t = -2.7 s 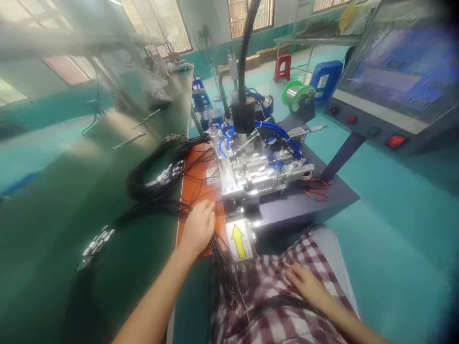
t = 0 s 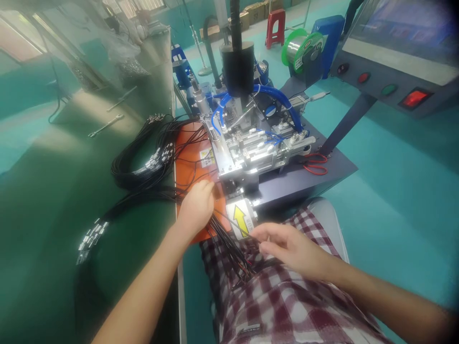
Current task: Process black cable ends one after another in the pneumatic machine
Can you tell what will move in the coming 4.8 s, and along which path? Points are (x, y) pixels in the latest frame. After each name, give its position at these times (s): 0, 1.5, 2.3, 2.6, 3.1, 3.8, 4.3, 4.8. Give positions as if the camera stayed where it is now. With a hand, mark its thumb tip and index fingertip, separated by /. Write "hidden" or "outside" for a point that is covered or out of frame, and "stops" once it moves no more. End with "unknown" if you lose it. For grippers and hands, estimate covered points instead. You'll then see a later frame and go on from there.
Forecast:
black cable with stripped wire ends: (224, 216) (242, 219) (240, 219) (243, 222) (234, 201) (228, 196) (230, 198) (231, 199)
left hand: (209, 192)/(217, 186) (247, 227)/(248, 230) (248, 217)/(248, 221) (251, 226)/(249, 229) (236, 202)/(234, 209) (229, 195)/(231, 199) stops
right hand: (261, 246)/(247, 239) (253, 216)/(255, 219) (252, 215)/(252, 217) (249, 219)/(252, 221) (246, 197)/(244, 197) (242, 198)/(229, 188) (238, 197)/(235, 195) (232, 195)/(237, 202)

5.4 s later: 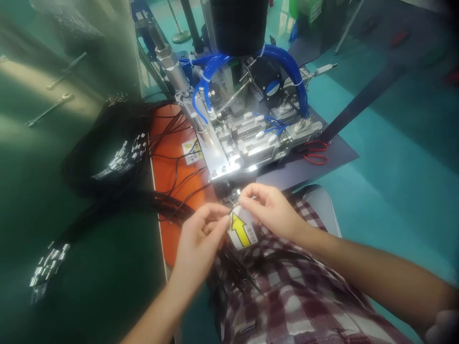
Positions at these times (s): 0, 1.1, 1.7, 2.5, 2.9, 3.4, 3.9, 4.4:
black cable with stripped wire ends: (229, 211) (229, 198) (231, 193) stops
left hand: (231, 215)/(229, 214) (226, 203)/(229, 203) (227, 198)/(233, 196) (221, 205)/(233, 196) stops
right hand: (239, 200)/(243, 207) (245, 186)/(245, 191) (243, 189)/(243, 192) (243, 190)/(245, 194) (244, 191)/(244, 194) (243, 189)/(245, 191) (240, 186)/(242, 190) (251, 192)/(243, 185)

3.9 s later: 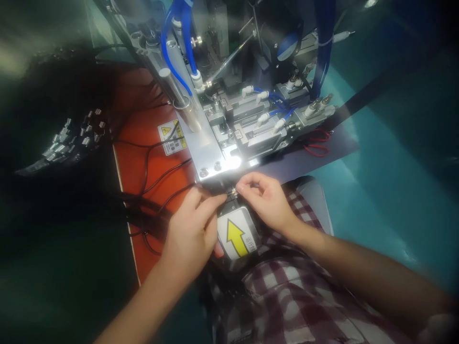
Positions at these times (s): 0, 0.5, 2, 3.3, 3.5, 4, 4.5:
right hand: (237, 186)/(239, 191) (251, 194)/(240, 185) (244, 189)/(243, 194) (245, 189)/(244, 193) (245, 189)/(244, 193) (245, 189)/(244, 194) (248, 187)/(245, 189)

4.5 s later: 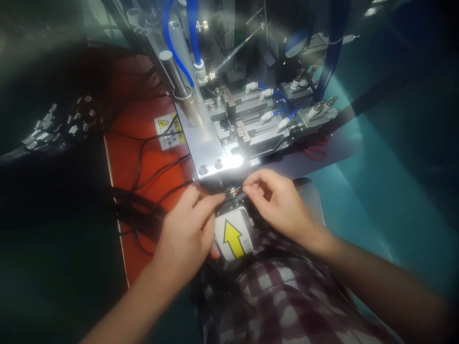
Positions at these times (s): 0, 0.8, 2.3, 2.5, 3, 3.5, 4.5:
right hand: (248, 187)/(244, 189) (240, 187)/(238, 192) (246, 187)/(243, 193) (244, 186)/(242, 193) (240, 187)/(239, 191) (245, 189)/(235, 186) (244, 191)/(241, 194)

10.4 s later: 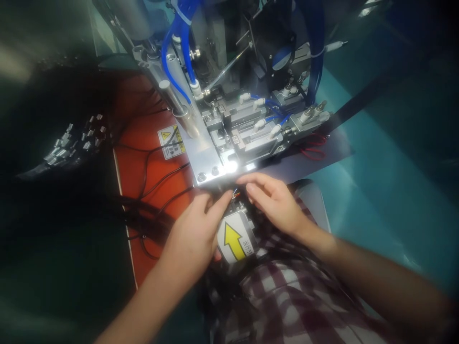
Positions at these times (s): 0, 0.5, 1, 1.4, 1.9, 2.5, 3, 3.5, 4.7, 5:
right hand: (247, 186)/(237, 186) (237, 191)/(236, 195) (237, 192)/(236, 195) (239, 193)/(239, 195) (242, 195)/(240, 197) stops

